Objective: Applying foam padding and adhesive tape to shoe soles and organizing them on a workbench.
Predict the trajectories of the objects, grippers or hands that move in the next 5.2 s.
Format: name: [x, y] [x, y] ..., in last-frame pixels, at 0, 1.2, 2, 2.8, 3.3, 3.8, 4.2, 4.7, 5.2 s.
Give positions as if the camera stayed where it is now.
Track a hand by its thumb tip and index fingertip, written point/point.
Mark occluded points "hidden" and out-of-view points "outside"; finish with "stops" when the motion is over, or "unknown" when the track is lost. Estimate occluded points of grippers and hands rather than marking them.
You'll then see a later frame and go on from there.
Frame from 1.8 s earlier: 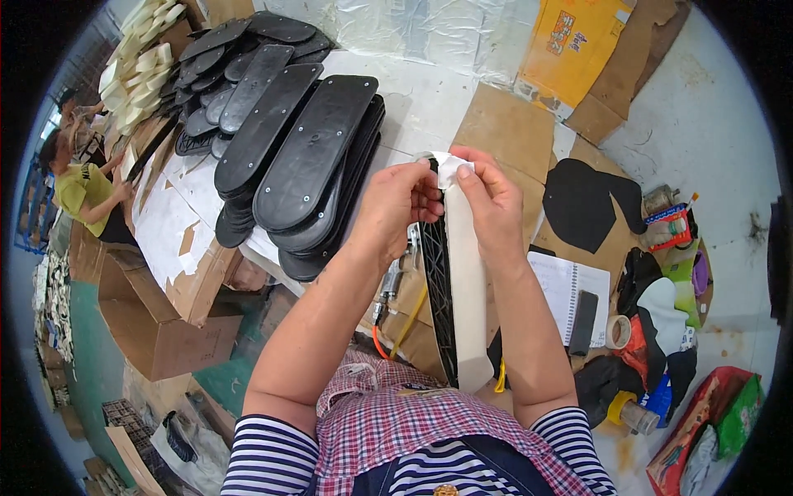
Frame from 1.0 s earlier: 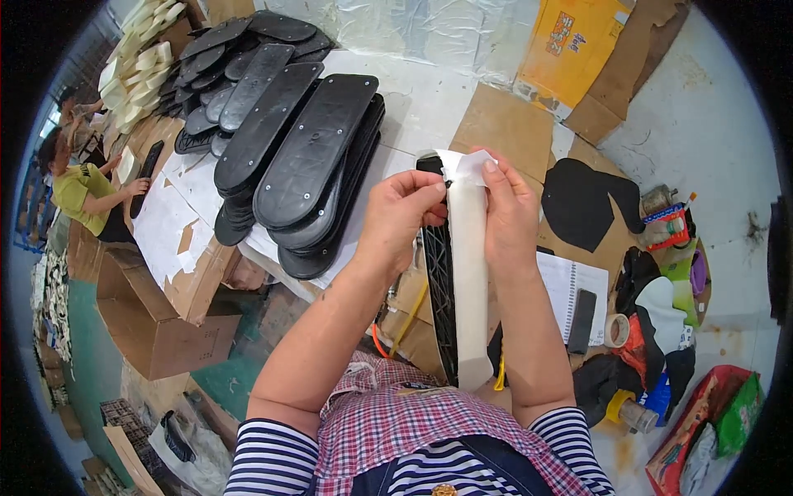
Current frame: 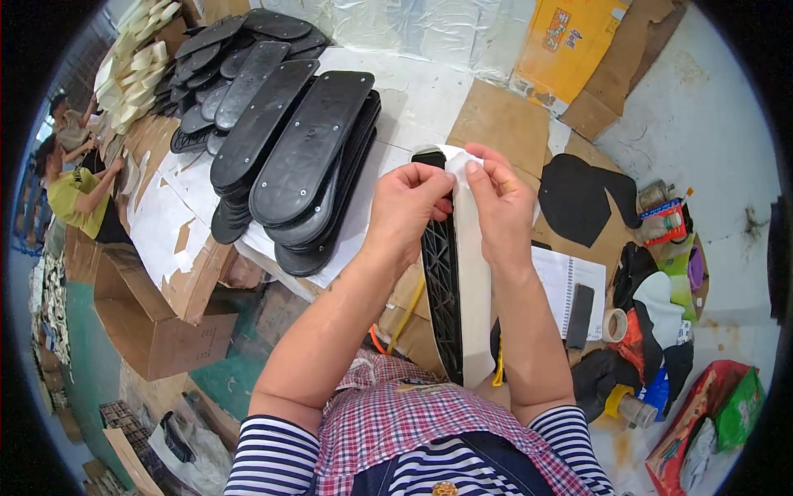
black plastic sole with white foam padding: [460, 267] [467, 267] [460, 273] [452, 276] [446, 274] [448, 267] [433, 268] [421, 272] [418, 276]
left hand: [451, 177]/[449, 181] [455, 191]/[455, 184] [449, 209]/[451, 202] [431, 212]/[432, 209] [413, 203]/[413, 206] [411, 196]/[416, 199] [386, 192]/[391, 198] [367, 196]/[368, 190] [365, 202]/[345, 179]
right hand: [471, 166]/[464, 169] [482, 213]/[478, 202] [470, 214]/[466, 198] [452, 219]/[443, 202] [444, 225]/[433, 214] [456, 171]/[448, 157] [433, 166]/[419, 158] [413, 176]/[397, 170] [402, 180]/[387, 173]

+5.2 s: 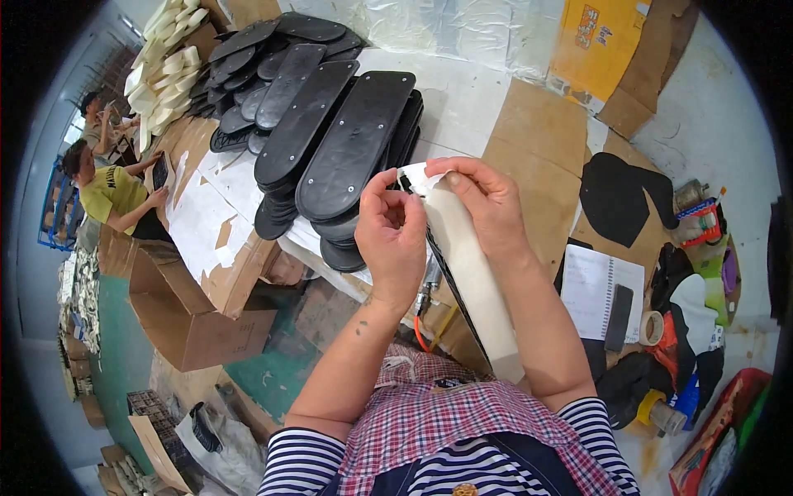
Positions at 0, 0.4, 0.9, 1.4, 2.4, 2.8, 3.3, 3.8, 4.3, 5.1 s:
black plastic sole with white foam padding: [466, 270] [466, 271] [471, 268] [470, 269] [482, 266] [492, 267] [493, 268] [489, 270] [496, 269] [497, 269]
left hand: [414, 197]/[394, 175] [414, 195]/[389, 170] [417, 197]/[399, 170] [423, 200]/[401, 172] [461, 221]/[446, 191] [477, 219]/[464, 189] [481, 218]/[468, 190] [486, 219]/[475, 193] [492, 216]/[482, 190] [495, 215]/[460, 177]
right hand: [450, 176]/[436, 169] [466, 183]/[454, 175] [467, 193]/[454, 190] [471, 196]/[456, 189] [499, 178]/[485, 170] [509, 167]/[502, 160] [496, 170]/[498, 153] [492, 166]/[486, 159] [494, 177]/[494, 165] [497, 191]/[493, 173]

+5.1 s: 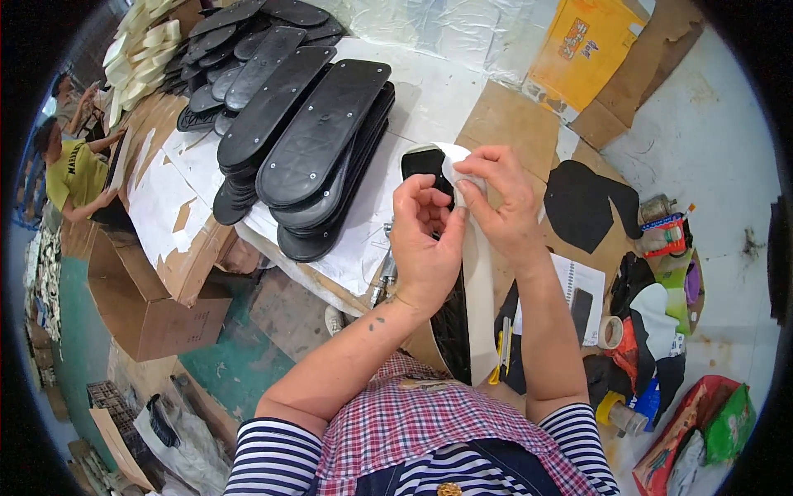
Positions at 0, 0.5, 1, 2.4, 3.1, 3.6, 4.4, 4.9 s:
black plastic sole with white foam padding: [461, 265] [461, 266] [462, 268] [471, 274] [447, 276] [445, 279] [461, 275] [461, 291]
left hand: [462, 211]/[431, 170] [457, 215]/[444, 181] [449, 214]/[441, 178] [457, 209]/[458, 206] [465, 196]/[460, 202] [464, 176]/[457, 196] [400, 201]/[386, 140] [426, 211]/[437, 186]
right hand: [467, 187]/[464, 169] [464, 193]/[463, 168] [460, 194]/[457, 166] [483, 238]/[494, 205] [484, 189]/[476, 163] [481, 158]/[471, 162] [506, 231]/[516, 175] [524, 209]/[530, 195]

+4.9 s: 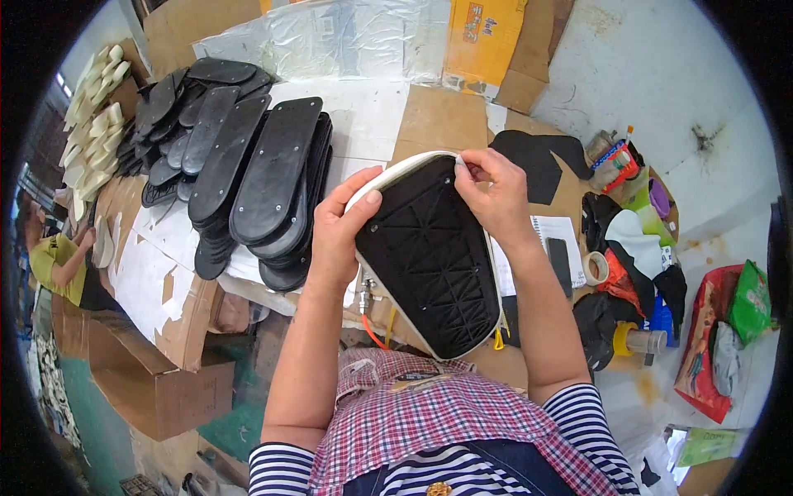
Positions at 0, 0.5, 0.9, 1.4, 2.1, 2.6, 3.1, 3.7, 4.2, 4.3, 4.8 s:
yellow utility knife: [498, 337] [498, 337] [498, 337] [498, 337] [494, 322] [479, 204] [464, 197] [471, 196] [477, 213] [482, 221] [488, 204]
left hand: [376, 194]/[380, 174] [372, 195]/[375, 175] [368, 186]/[373, 169] [344, 190]/[354, 172] [318, 198]/[334, 184] [343, 205]/[346, 187] [352, 203]/[352, 186] [359, 203]/[357, 184] [357, 201]/[356, 182] [354, 200]/[355, 181] [366, 197]/[364, 178]
right hand: [459, 170]/[460, 157] [461, 184]/[456, 162] [465, 190]/[466, 165] [437, 186]/[441, 179] [494, 320]/[502, 319] [479, 242]/[481, 200] [474, 229]/[480, 197] [479, 230]/[485, 197] [482, 247]/[490, 215] [485, 252]/[493, 222] [487, 236]/[496, 206]

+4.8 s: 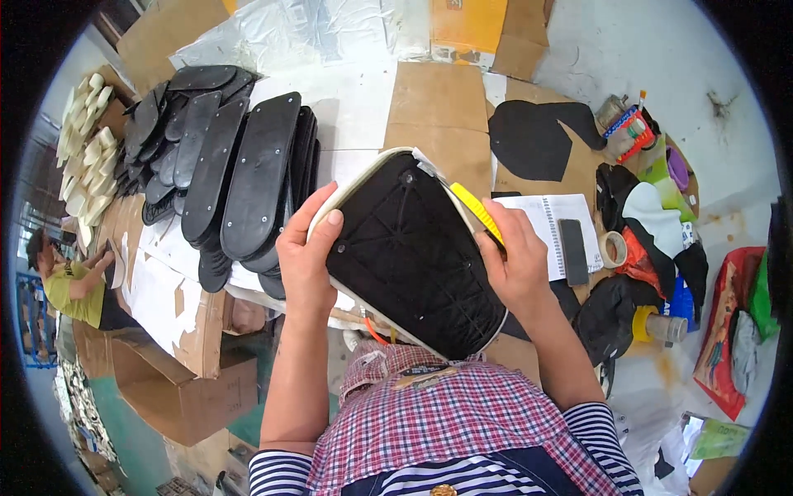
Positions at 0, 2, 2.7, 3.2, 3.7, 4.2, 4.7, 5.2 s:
black plastic sole with white foam padding: [415, 254] [412, 263] [392, 277] [368, 273] [365, 273] [387, 278] [358, 293] [370, 280]
yellow utility knife: [475, 210] [498, 285] stops
smartphone: [572, 252] [572, 252] [572, 252] [572, 252] [572, 252] [572, 252] [575, 251] [568, 236]
left hand: [334, 214]/[334, 188] [340, 216]/[337, 192] [289, 252]/[306, 209] [285, 223]/[296, 196] [281, 231]/[275, 210] [296, 219]/[297, 195] [249, 213]/[290, 209] [262, 198]/[293, 192]
right hand: [482, 238]/[490, 204] [498, 176]/[496, 171] [436, 216]/[436, 202] [389, 305]/[401, 221] [373, 280]/[393, 227] [365, 257]/[385, 222] [543, 236]/[562, 226] [553, 246]/[580, 233]

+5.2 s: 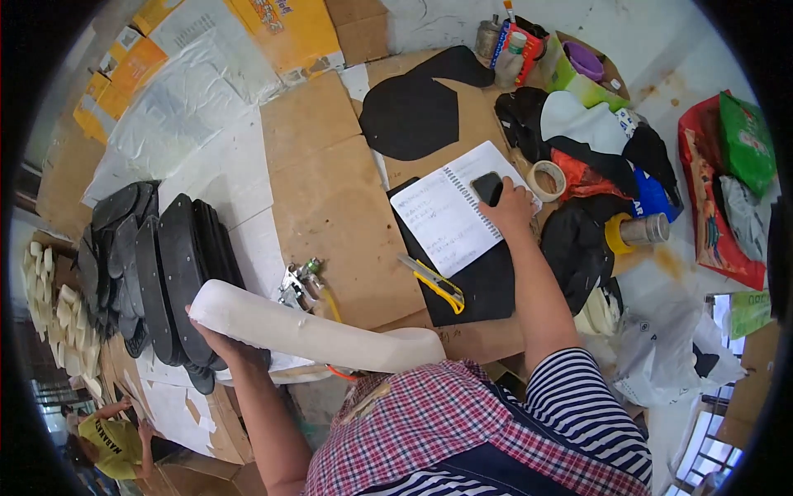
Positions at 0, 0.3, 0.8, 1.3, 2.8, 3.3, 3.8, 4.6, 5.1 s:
black plastic sole with white foam padding: [312, 335] [313, 335] [309, 347] [307, 360] [223, 393] [186, 420] [172, 411] [180, 434] [209, 426]
spiral notebook: [462, 207] [462, 207] [466, 204] [479, 194] [495, 191] stops
left hand: [189, 314]/[211, 293] [190, 317]/[209, 294] [201, 325]/[215, 306] [206, 348]/[214, 326] [171, 424]/[188, 391] [165, 415]/[178, 404] [149, 414]/[161, 406] [163, 453]/[168, 440] [186, 432]/[192, 425]
right hand: [483, 208]/[507, 179] [487, 205]/[512, 181] [426, 254]/[432, 225] [482, 210]/[481, 182] [279, 369]/[279, 350] [203, 438]/[197, 437] [191, 427]/[183, 424] [239, 429]/[240, 426] [324, 382]/[331, 377]

